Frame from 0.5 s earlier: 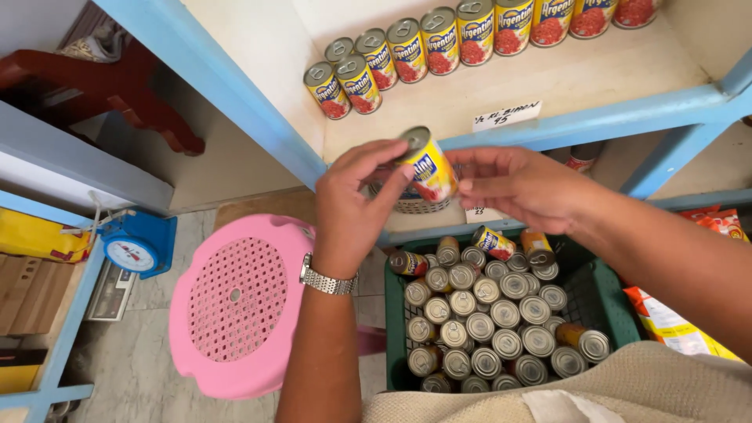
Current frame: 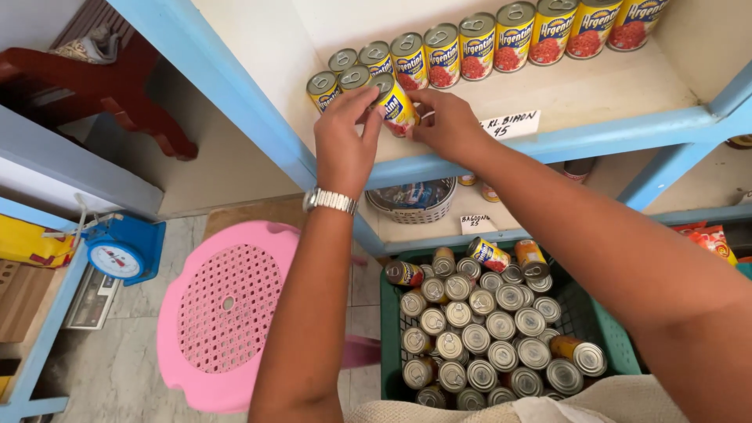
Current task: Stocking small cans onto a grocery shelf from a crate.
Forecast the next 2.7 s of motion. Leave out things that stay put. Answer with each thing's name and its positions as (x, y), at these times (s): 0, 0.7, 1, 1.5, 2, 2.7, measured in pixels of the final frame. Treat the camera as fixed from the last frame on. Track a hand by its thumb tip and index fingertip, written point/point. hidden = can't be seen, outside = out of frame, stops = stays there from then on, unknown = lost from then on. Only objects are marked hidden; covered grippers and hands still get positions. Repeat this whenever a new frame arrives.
yellow Argentina corned beef can: (395, 106) (385, 95) (389, 93) (390, 92) (397, 89) (397, 89)
left hand: (381, 109)/(377, 89) (372, 100)/(376, 81) (383, 98)/(385, 78) (382, 94)/(385, 74) (386, 118)/(363, 66) (461, 223)/(478, 212)
right hand: (405, 133)/(404, 96) (399, 120)/(400, 88) (403, 113)/(414, 91) (413, 101)/(408, 93) (428, 101)/(422, 70) (503, 234)/(493, 223)

